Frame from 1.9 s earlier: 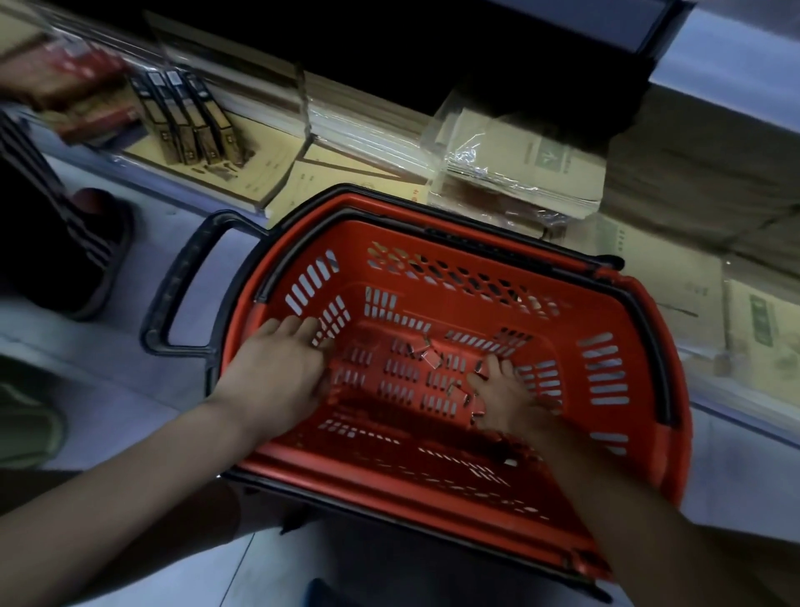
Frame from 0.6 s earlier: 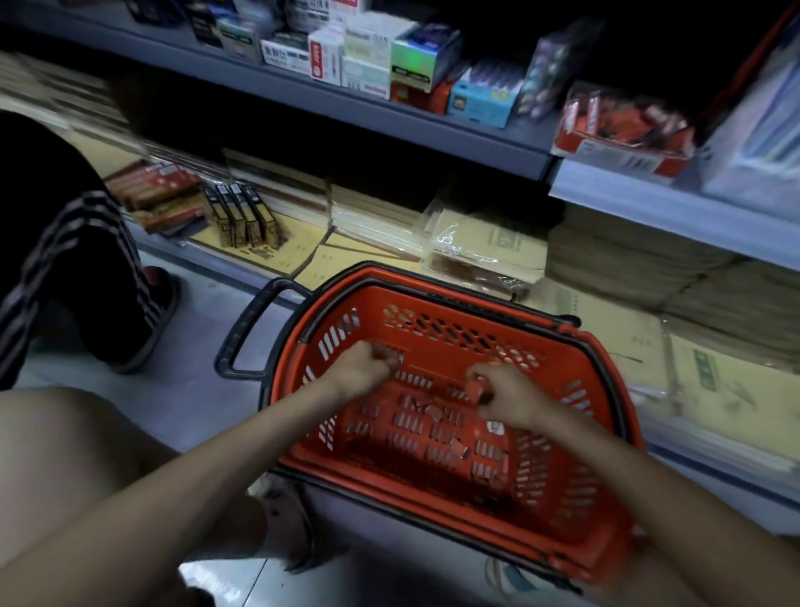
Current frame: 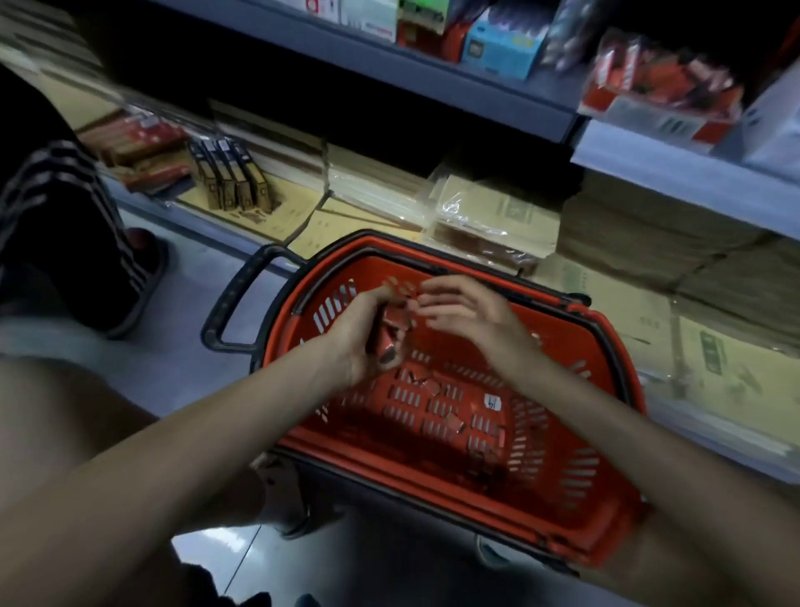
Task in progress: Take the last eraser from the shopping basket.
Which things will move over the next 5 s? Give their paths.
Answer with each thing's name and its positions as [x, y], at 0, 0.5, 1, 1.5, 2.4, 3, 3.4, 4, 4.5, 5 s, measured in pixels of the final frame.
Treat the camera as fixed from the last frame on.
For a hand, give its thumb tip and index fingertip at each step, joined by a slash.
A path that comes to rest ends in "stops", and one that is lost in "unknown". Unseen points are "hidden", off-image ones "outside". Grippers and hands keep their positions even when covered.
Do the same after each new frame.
handful of red and black erasers: [390, 335] [340, 387] [338, 387] [343, 383] [412, 343] [387, 351] [362, 361] [371, 361] stops
left hand: [404, 304]/[409, 308] [355, 344]/[355, 356] [354, 349]/[362, 359] [355, 340]/[370, 362] [416, 296]/[432, 320] [403, 325]/[410, 336] [383, 324]/[392, 336] [393, 326]/[401, 337] stops
right hand: [433, 325]/[422, 292] [434, 409]/[411, 371] [451, 420]/[445, 405] [451, 424]/[441, 412] [417, 342]/[406, 307] [485, 412]/[477, 418] [489, 456]/[462, 435] [482, 452]/[471, 440] [470, 443]/[446, 435] [459, 400]/[448, 381]

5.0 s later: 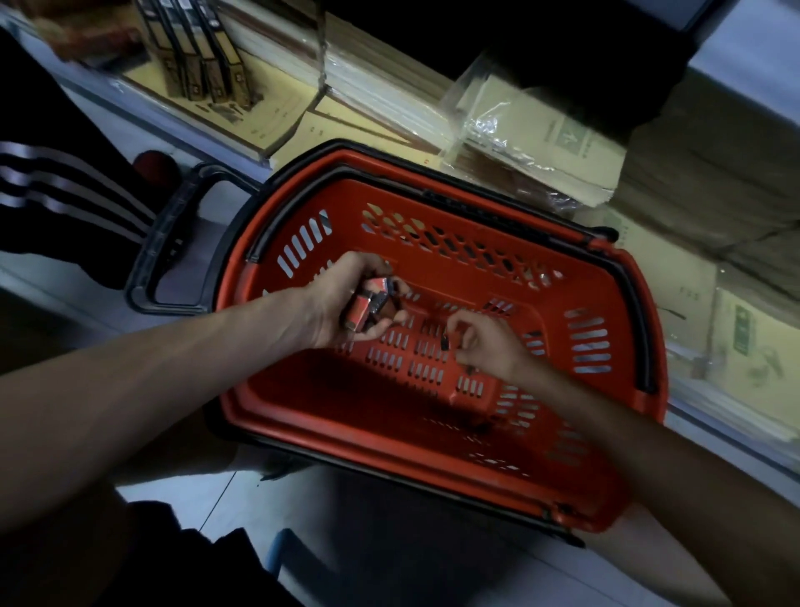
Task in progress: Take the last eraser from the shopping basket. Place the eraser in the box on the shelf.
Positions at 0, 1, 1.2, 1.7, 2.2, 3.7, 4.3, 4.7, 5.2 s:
handful of red and black erasers: [370, 304] [482, 254] [496, 227] [507, 212] [656, 89] outside outside outside outside
red and black eraser: hidden hidden [588, 188] [613, 145] outside hidden hidden hidden hidden
left hand: [392, 276]/[408, 291] [500, 173]/[534, 226] [520, 180]/[548, 191] [548, 152]/[557, 165] outside/[769, 16] outside outside outside outside
right hand: [461, 359]/[452, 338] [515, 223]/[490, 170] [559, 198]/[560, 118] [623, 148]/[633, 108] outside outside outside outside outside

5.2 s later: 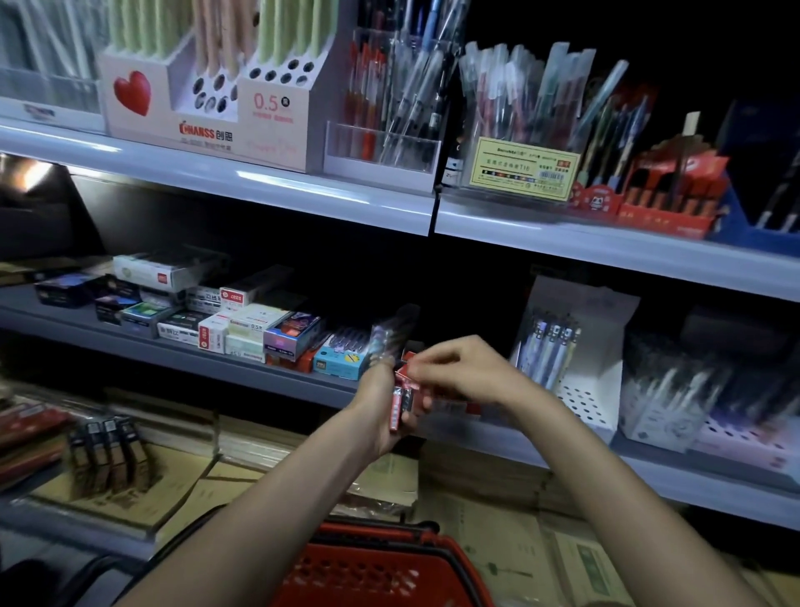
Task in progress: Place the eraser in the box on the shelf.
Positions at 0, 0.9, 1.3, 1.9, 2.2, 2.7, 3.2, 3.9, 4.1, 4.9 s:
handful of red and black erasers: [402, 400] [389, 397] [391, 407] [363, 422] [379, 400] [387, 396] [392, 399] [392, 408] [395, 401] [463, 379]
left hand: [397, 358]/[425, 376] [404, 377]/[411, 387] [378, 368]/[390, 393] [367, 395]/[369, 405] [386, 384]/[389, 387] [392, 366]/[404, 380] [403, 390]/[406, 382] [391, 402]/[396, 391] [394, 402]/[409, 380] [472, 359]/[462, 356]
right hand: [409, 372]/[408, 374] [407, 369]/[403, 370] [396, 410]/[400, 401] [445, 350]/[448, 348] [440, 361]/[433, 355] [433, 352]/[437, 342] [441, 354]/[441, 350] [455, 378]/[456, 375] [465, 378]/[459, 373] [506, 408]/[499, 391]

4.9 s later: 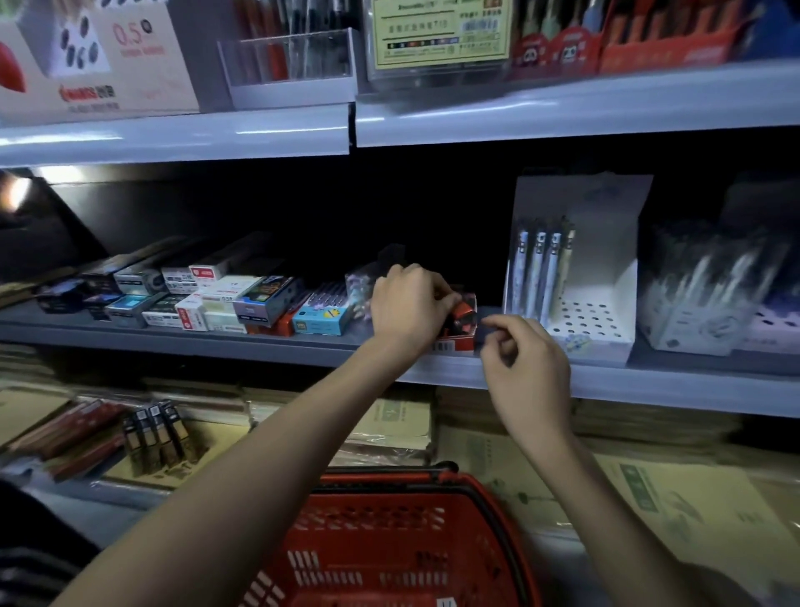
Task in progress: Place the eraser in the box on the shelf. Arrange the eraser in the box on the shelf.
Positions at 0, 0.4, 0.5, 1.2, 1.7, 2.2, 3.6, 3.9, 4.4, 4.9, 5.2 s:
red shopping basket: [375, 551] [375, 551] [375, 551] [375, 551] [375, 551] [375, 551] [375, 551] [375, 551] [375, 551] outside outside
handful of red and black erasers: [455, 315] [422, 313] stops
red and black eraser: hidden hidden hidden outside outside outside [403, 303] hidden hidden hidden hidden
left hand: [456, 292]/[447, 291] [414, 331]/[413, 319] [390, 358]/[388, 342] [251, 575]/[245, 518] outside outside [335, 367]/[339, 337] [331, 404]/[323, 355] [285, 605]/[287, 530] outside outside
right hand: [493, 339]/[485, 321] [476, 360]/[476, 341] [459, 368]/[462, 349] [340, 562]/[336, 502] outside outside [405, 295]/[413, 304] [420, 345]/[414, 317] [449, 603]/[446, 565] outside outside

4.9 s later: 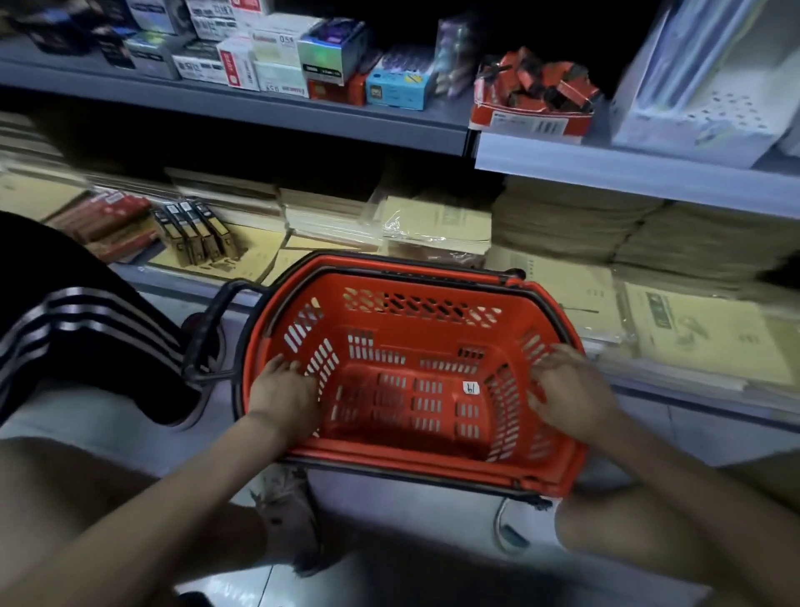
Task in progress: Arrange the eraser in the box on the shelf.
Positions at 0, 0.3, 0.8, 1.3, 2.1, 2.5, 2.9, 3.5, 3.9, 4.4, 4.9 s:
red shopping basket: [410, 375] [459, 384] [631, 435] outside [796, 388] stops
left hand: [334, 393]/[312, 385] [356, 387]/[344, 379] [544, 427]/[523, 420] [686, 462]/[713, 451] [455, 153]/[458, 113] [484, 117]/[468, 107] [488, 115]/[484, 99] [464, 62]/[487, 43] [477, 82]/[497, 19] [468, 94]/[495, 32] [472, 90]/[495, 54]
right hand: [533, 401]/[541, 397] [615, 441]/[612, 427] [760, 498]/[766, 491] [797, 486]/outside [577, 89]/[586, 57] [578, 92]/[568, 75] [588, 116]/[580, 93] [524, 4]/outside [500, 54]/[502, 46] [527, 39]/[495, 49] [518, 43]/[496, 36]

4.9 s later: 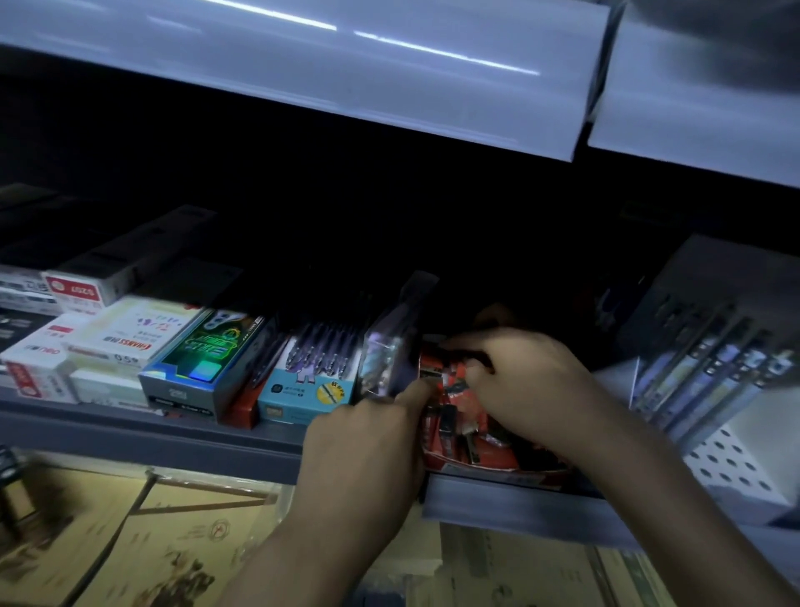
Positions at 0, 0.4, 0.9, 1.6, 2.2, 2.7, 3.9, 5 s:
left hand: [413, 408]/[438, 361] [408, 402]/[438, 338] [417, 409]/[442, 346] [423, 411]/[439, 350] [418, 440]/[435, 387] [484, 487]/[436, 466] [454, 480]/[446, 477] [432, 425]/[458, 368]
right hand: [467, 357]/[437, 333] [488, 352]/[493, 338] [459, 333]/[476, 324] [425, 364]/[418, 341] [516, 392]/[483, 366] [578, 495]/[567, 482] [558, 491]/[542, 470] [501, 361]/[480, 357]

